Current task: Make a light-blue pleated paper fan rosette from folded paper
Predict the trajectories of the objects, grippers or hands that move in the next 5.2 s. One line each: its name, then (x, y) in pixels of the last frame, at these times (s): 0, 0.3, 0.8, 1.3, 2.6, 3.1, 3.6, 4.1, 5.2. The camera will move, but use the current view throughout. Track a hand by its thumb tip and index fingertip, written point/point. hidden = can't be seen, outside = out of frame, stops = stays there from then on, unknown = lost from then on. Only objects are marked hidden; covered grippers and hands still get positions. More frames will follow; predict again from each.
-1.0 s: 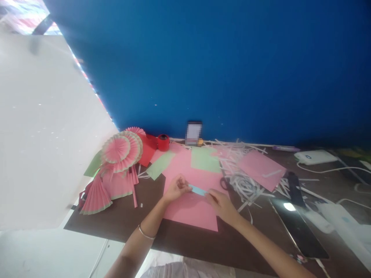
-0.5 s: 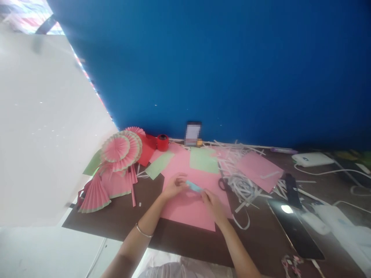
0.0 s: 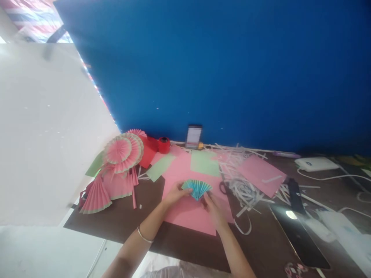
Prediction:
light-blue pleated paper fan: (197, 189) (197, 193) (196, 196) (193, 198) (194, 213) (194, 199) (194, 201) (195, 200) (201, 199)
left hand: (193, 190)/(193, 186) (196, 194)/(195, 190) (192, 189)/(191, 183) (191, 187)/(185, 178) (195, 193)/(198, 198) (191, 187)/(197, 192) (192, 190)/(200, 193) (194, 197)/(199, 191) (195, 198)/(192, 195)
right hand: (204, 192)/(200, 194) (199, 193)/(199, 190) (199, 198)/(203, 191) (201, 211)/(190, 203) (199, 214)/(191, 210) (199, 204)/(194, 197) (202, 204)/(196, 199) unknown

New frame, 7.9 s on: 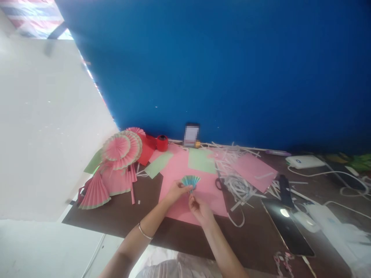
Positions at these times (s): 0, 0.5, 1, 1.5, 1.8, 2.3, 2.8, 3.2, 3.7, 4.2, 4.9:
light-blue pleated paper fan: (191, 182) (193, 191) (190, 188) (192, 184) (195, 182) (194, 180) (199, 181) (200, 185) (198, 188) (194, 194) (194, 194)
left hand: (193, 186)/(194, 187) (195, 195)/(196, 194) (194, 195)/(195, 193) (193, 191)/(193, 184) (191, 187)/(188, 179) (194, 189)/(187, 177) (190, 186)/(193, 182) (189, 190)/(196, 181) (190, 187)/(195, 184) (194, 189)/(195, 187) (194, 189)/(196, 189)
right hand: (190, 195)/(193, 190) (200, 189)/(199, 183) (196, 188)/(197, 183) (199, 184)/(199, 184) (201, 183)/(200, 182) (200, 183)/(200, 182) (208, 183)/(209, 182) (209, 186)/(209, 185) (208, 187)/(207, 186) (202, 191)/(203, 189) (204, 190)/(199, 191)

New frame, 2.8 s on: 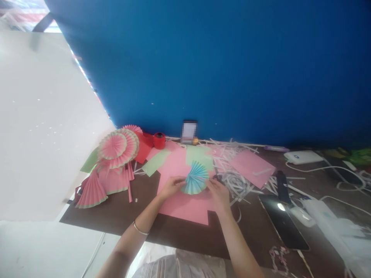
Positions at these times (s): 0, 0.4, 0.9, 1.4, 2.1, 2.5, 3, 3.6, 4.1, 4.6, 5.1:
light-blue pleated paper fan: (196, 178) (197, 182) (195, 185) (191, 191) stops
left hand: (187, 183)/(190, 179) (186, 187)/(193, 178) (187, 185)/(192, 181) (191, 186)/(192, 184) (191, 186)/(193, 186) (192, 186)/(193, 186) (193, 186)/(195, 187) (192, 186)/(195, 188) (189, 189)/(193, 186) (181, 200)/(186, 192) (181, 211)/(186, 198)
right hand: (206, 180)/(206, 179) (206, 183)/(206, 182) (205, 184)/(204, 183) (200, 188)/(200, 186) (202, 187)/(197, 188) (199, 187)/(193, 188) (199, 191)/(192, 190) (199, 188)/(197, 191) (201, 190)/(198, 192) (198, 190)/(195, 192) (198, 191)/(195, 193)

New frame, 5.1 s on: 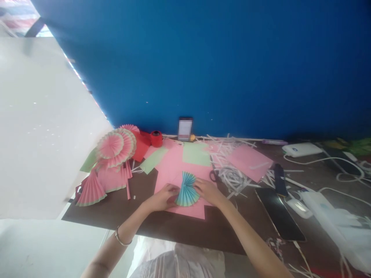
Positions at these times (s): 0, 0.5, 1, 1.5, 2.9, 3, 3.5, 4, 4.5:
left hand: (178, 207)/(183, 194) (176, 199)/(181, 194) (176, 196)/(181, 192) (169, 188)/(176, 186) (177, 193)/(185, 189) (177, 193)/(185, 190) (176, 191)/(183, 191) (180, 195)/(184, 195) (176, 187)/(182, 187)

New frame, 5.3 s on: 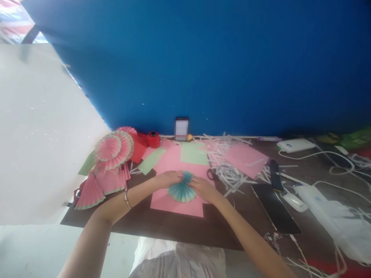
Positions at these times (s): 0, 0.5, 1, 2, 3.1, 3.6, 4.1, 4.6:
right hand: (190, 185)/(184, 185) (190, 185)/(184, 186) (190, 185)/(185, 186) (191, 186)/(186, 188) (190, 183)/(189, 186) (194, 182)/(192, 178) (192, 186)/(190, 187) (186, 196)/(183, 183)

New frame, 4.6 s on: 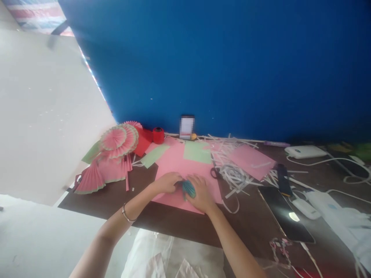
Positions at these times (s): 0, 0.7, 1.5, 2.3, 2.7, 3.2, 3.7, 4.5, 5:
light-blue pleated paper fan: (187, 188) (184, 183) (184, 181) (186, 176) (185, 174) (184, 175) (179, 176) (186, 169) (186, 169)
red thread spool: (158, 136) (158, 136) (158, 136) (158, 136) (158, 136) (158, 136) (158, 136) (159, 135) (183, 146)
left hand: (179, 185)/(186, 184) (174, 187)/(181, 188) (174, 182)/(180, 179) (173, 173)/(172, 172) (173, 170)/(172, 171) (172, 172)/(175, 170) (165, 173)/(170, 172) (166, 135)/(162, 130) (181, 139)/(185, 137)
right hand: (188, 192)/(186, 178) (188, 190)/(186, 188) (192, 183)/(189, 181) (199, 179)/(199, 178) (199, 178)/(198, 177) (199, 182)/(198, 181) (196, 180)/(194, 182) (202, 174)/(202, 167) (194, 162)/(198, 151)

